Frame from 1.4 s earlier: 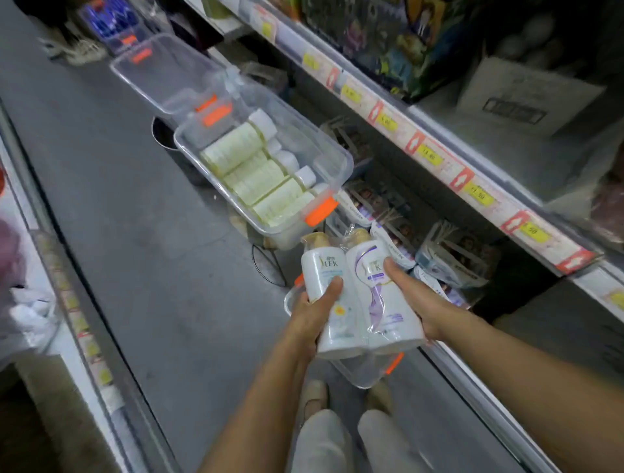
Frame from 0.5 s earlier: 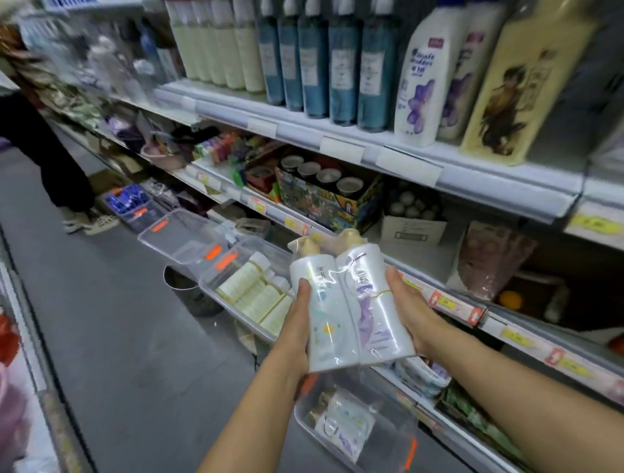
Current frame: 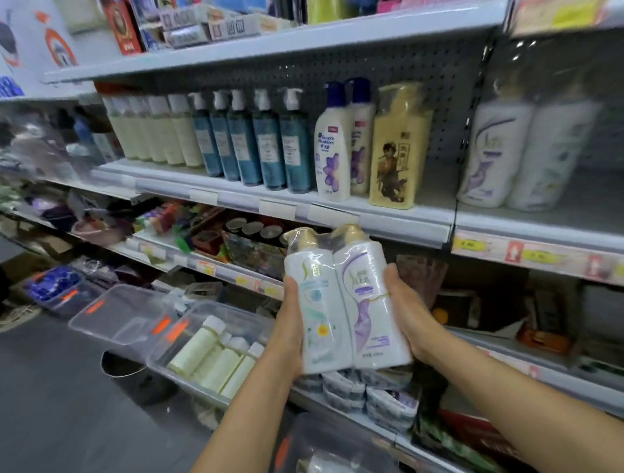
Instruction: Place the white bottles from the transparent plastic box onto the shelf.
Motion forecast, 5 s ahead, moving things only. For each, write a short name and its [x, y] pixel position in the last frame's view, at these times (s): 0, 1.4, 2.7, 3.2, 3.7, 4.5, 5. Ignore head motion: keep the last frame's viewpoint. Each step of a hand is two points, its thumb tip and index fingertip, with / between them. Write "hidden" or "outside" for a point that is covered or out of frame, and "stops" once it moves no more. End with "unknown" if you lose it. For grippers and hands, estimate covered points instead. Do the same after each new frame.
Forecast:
twin pack of white pump bottles: [346, 304] outside outside outside hidden hidden hidden
left hand: [290, 277]/[328, 291] outside outside/[614, 154] [552, 177]/[548, 174] [338, 284]/[341, 279] [303, 445]/[306, 441] outside
right hand: [386, 265]/[365, 286] outside outside outside/[616, 161] [361, 283]/[358, 299] [332, 406]/[333, 419] [337, 439]/[340, 452]

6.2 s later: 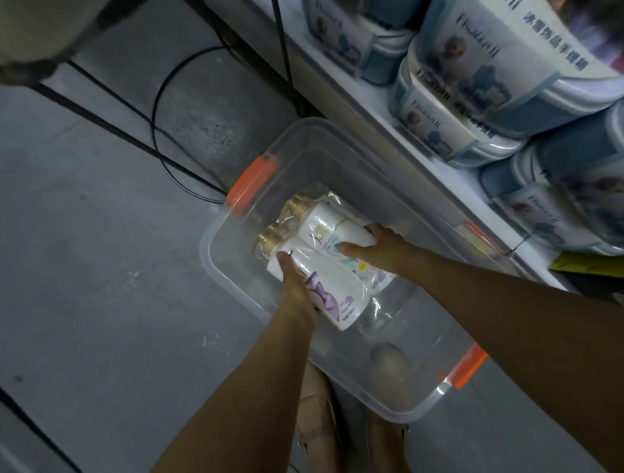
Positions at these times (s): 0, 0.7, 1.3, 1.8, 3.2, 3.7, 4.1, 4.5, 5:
twin pack of white pump bottles: [327, 263] [363, 293] hidden hidden hidden hidden hidden hidden hidden
left hand: [291, 252]/[321, 272] [305, 247]/[317, 271] unknown
right hand: [333, 246]/[361, 233] [398, 308]/[418, 269] unknown

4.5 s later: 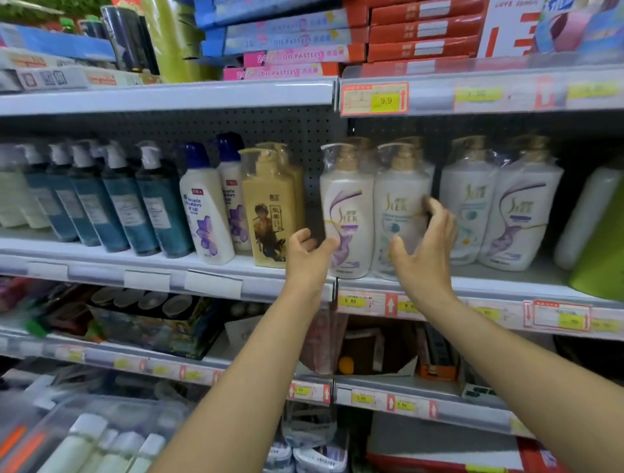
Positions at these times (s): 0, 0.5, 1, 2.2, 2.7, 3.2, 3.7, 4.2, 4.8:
twin pack of white pump bottles: [374, 216] [357, 221] stops
twin pack of white pump bottles: outside outside outside outside outside outside outside outside [219, 467]
left hand: [336, 235]/[311, 229] [237, 352]/[239, 347] outside outside outside outside outside outside [194, 441]/[190, 447]
right hand: [395, 238]/[427, 203] [272, 337]/[259, 321] [200, 463]/[188, 466] outside outside outside outside outside outside/[241, 457]

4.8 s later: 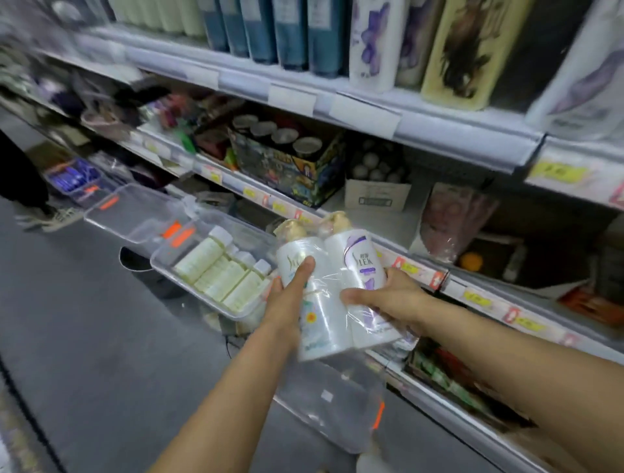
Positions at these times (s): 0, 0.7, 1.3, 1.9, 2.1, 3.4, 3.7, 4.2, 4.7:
twin pack of white pump bottles: [334, 290] [556, 194] outside outside outside outside hidden hidden hidden
left hand: [319, 260]/[308, 267] [591, 176]/[488, 153] outside outside outside [401, 190]/[407, 193] [227, 216]/[236, 219] [137, 244]/[144, 247] [163, 226]/[169, 231]
right hand: [342, 300]/[354, 291] [565, 234]/[573, 197] outside outside outside [465, 193]/[458, 178] [274, 217]/[266, 211] [204, 248]/[203, 244] [196, 242]/[197, 241]

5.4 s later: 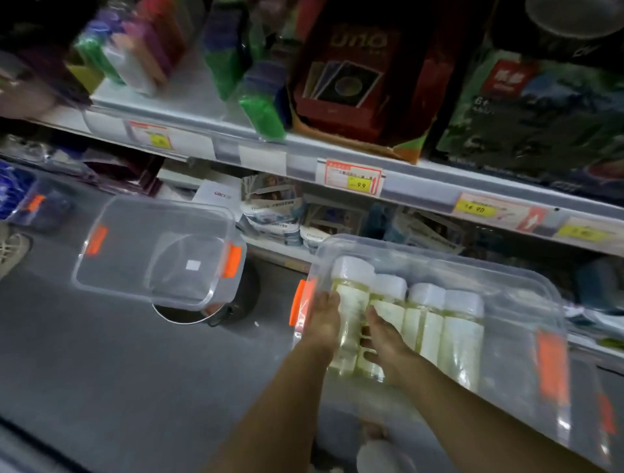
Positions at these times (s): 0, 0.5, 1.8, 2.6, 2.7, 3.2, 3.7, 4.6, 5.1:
pale yellow bottle with white cap: [349, 314] [356, 319] [342, 271] hidden hidden hidden hidden hidden hidden
left hand: [333, 294]/[343, 297] [350, 293]/[350, 305] [211, 46]/[324, 193] unknown
right hand: [369, 305]/[361, 316] [386, 319]/[366, 321] [502, 181]/[397, 170] unknown

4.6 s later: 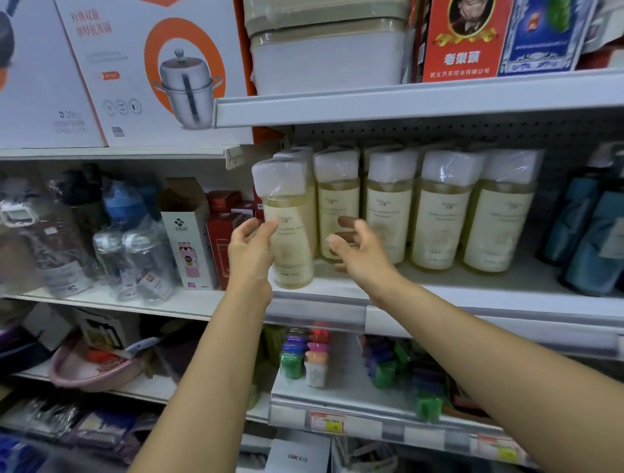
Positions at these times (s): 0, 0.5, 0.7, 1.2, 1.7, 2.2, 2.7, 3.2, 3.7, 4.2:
left hand: [277, 220]/[262, 219] [409, 301]/[409, 298] [506, 353]/[507, 352] outside outside outside outside outside outside outside
right hand: [331, 235]/[336, 218] [468, 296]/[456, 292] [563, 353]/[554, 353] outside outside outside outside outside outside outside

